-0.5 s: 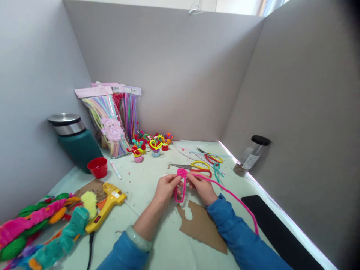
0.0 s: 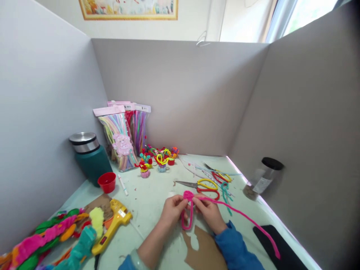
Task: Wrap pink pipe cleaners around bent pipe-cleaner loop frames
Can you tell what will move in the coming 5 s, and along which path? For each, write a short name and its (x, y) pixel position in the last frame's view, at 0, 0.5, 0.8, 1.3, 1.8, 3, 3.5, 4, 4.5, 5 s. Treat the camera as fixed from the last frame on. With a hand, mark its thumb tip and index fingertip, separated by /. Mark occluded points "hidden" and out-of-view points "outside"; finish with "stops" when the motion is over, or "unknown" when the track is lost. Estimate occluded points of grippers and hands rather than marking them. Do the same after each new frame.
pink pipe-cleaner loop frame with wrapping strand: (188, 200) (188, 199) (188, 198) (187, 199) (187, 199) (188, 198) (184, 195) stops
large scissors with red and yellow handles: (201, 187) (201, 187) (201, 187) (201, 187) (201, 187) (201, 187) (201, 187) (202, 187) (218, 188) (224, 192)
left hand: (191, 199)/(189, 205) (188, 196)/(188, 205) (189, 195)/(186, 204) (189, 195)/(186, 204) (189, 197)/(186, 204) (188, 195)/(186, 202) (184, 193)/(184, 199) stops
right hand: (193, 198)/(191, 200) (192, 198)/(189, 200) (191, 198)/(188, 201) (191, 198)/(188, 199) (191, 198)/(188, 200) (193, 196)/(191, 197) (191, 198)/(188, 197) (198, 195)/(198, 189) (206, 192)/(203, 191) (191, 195)/(188, 194)

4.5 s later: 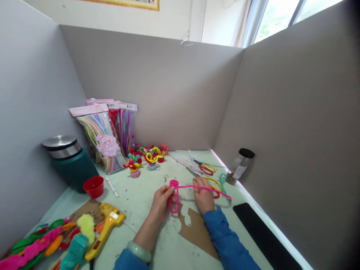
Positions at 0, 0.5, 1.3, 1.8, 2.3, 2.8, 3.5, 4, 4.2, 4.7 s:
right hand: (195, 184)/(192, 183) (182, 188)/(179, 188) (182, 189)/(181, 192) (181, 190)/(180, 194) (181, 190)/(181, 195) (185, 187)/(182, 192) (182, 189)/(179, 190) stops

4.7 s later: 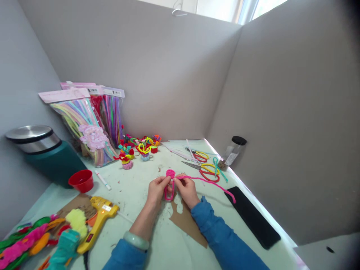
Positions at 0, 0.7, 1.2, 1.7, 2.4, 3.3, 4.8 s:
pink pipe-cleaner loop frame with wrapping strand: (170, 178) (172, 178) (171, 179) (169, 178) (172, 180) (176, 179) (177, 180)

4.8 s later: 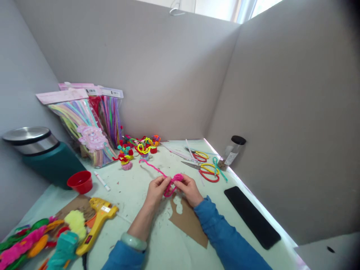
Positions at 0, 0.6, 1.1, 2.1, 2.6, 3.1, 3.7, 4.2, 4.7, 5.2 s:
pink pipe-cleaner loop frame with wrapping strand: (176, 181) (177, 183) (178, 179) (176, 178) (169, 176) (170, 177) (170, 178) stops
left hand: (170, 178)/(170, 184) (171, 179)/(169, 184) (171, 179)/(173, 175) (172, 180)/(173, 177) (167, 176)/(170, 178) (169, 177)/(170, 181) (171, 178)/(172, 181) (171, 179)/(172, 184) stops

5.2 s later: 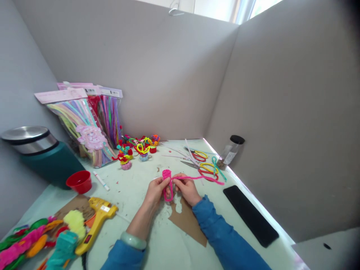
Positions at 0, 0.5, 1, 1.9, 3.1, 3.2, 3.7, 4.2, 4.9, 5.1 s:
left hand: (171, 178)/(171, 185) (173, 184)/(174, 191) (174, 186)/(174, 193) (173, 181)/(174, 187) (175, 182)/(173, 187) (174, 181)/(173, 188) (175, 184)/(174, 187) (172, 178)/(174, 185) (176, 181)/(177, 185) (171, 176)/(174, 186)

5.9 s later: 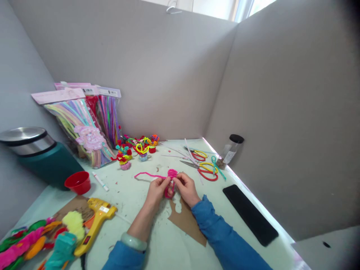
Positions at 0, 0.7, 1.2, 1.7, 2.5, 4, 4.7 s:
pink pipe-cleaner loop frame with wrapping strand: (172, 178) (173, 178) (171, 179) (172, 180) (169, 184) (170, 188) (171, 185)

